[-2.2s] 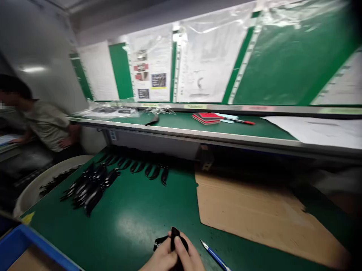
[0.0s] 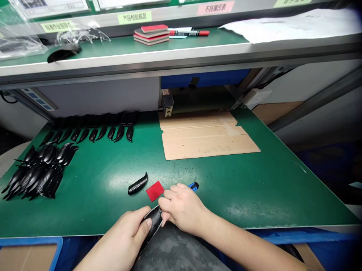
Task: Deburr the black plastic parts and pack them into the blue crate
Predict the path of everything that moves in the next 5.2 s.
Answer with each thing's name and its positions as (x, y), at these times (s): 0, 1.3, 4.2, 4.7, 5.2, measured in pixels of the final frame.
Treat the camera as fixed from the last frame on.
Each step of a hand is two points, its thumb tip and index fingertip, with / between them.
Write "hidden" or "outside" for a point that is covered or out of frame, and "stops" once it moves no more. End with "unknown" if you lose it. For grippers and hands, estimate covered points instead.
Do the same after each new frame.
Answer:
blue deburring knife: (184, 193) (181, 192) outside outside (223, 218)
pair of large black plastic parts: hidden (147, 217) (315, 248) (325, 258) (325, 258)
pair of small black plastic parts: (138, 184) (138, 184) hidden hidden (150, 181)
right hand: (156, 218)/(167, 209) (152, 218)/(163, 208) (323, 253)/(329, 256) outside/(340, 242) (201, 220)/(196, 204)

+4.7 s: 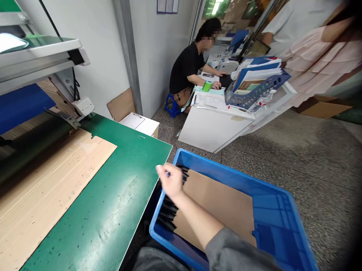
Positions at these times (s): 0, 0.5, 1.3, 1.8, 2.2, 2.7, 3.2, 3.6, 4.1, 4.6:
blue deburring knife: (169, 175) outside hidden hidden hidden hidden outside hidden hidden hidden
right hand: (155, 172)/(158, 180) outside unknown

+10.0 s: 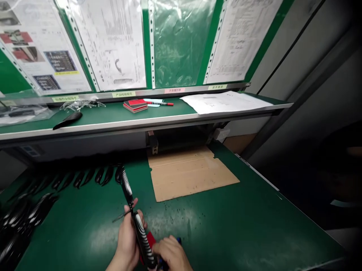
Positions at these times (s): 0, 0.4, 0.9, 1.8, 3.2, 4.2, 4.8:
blue deburring knife: (173, 250) (169, 228) stops
red sanding pad: (150, 240) (144, 250) (144, 234) outside (152, 225) (136, 246) (131, 243)
pair of large black plastic parts: (144, 241) outside outside outside outside outside outside
pair of small black plastic parts: (127, 187) (93, 240) (75, 270) (89, 254) (101, 246) (104, 247) outside
thin black plastic runner: (130, 211) (95, 252) outside outside outside outside outside
left hand: (131, 206)/(136, 199) (107, 241)/(121, 229) (103, 265)/outside (115, 264)/outside (120, 258)/outside (99, 252)/(110, 231) (129, 264)/outside
right hand: outside/(152, 254) (151, 254)/(147, 234) (152, 227)/(141, 225) outside (146, 229)/(142, 229) (144, 251)/(140, 238) outside/(134, 263)

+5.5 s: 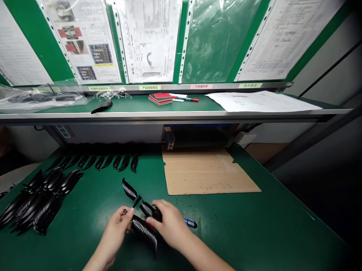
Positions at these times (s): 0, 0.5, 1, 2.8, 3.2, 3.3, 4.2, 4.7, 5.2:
blue deburring knife: (186, 221) (186, 221) (186, 221) (186, 221) (186, 221) (186, 221) (180, 228) (178, 226) (183, 232)
pair of large black plastic parts: (147, 224) (143, 235) (106, 243) hidden (138, 229) (133, 243) (142, 265) outside outside
thin black plastic runner: (132, 207) (135, 213) (121, 223) hidden hidden hidden hidden hidden hidden
left hand: (133, 207)/(133, 219) (133, 215)/(133, 221) (118, 215)/(113, 233) (42, 185)/(50, 180) (137, 222)/(145, 225) (137, 223)/(146, 227) (149, 245)/(154, 264) (152, 257)/outside (159, 262)/outside
right hand: (151, 216)/(153, 204) (148, 221)/(150, 212) (142, 221)/(142, 198) unknown

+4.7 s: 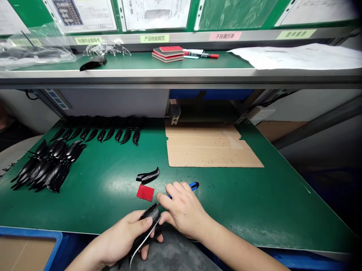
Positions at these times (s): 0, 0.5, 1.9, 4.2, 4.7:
blue deburring knife: (179, 192) (183, 196) (179, 204) outside outside
pair of large black plastic parts: (144, 228) (150, 233) (148, 224) outside outside
left hand: (153, 214)/(160, 226) (159, 219)/(164, 237) (152, 213)/(159, 216) unknown
right hand: (157, 223)/(160, 199) (158, 220)/(168, 213) (154, 228)/(166, 222) outside outside

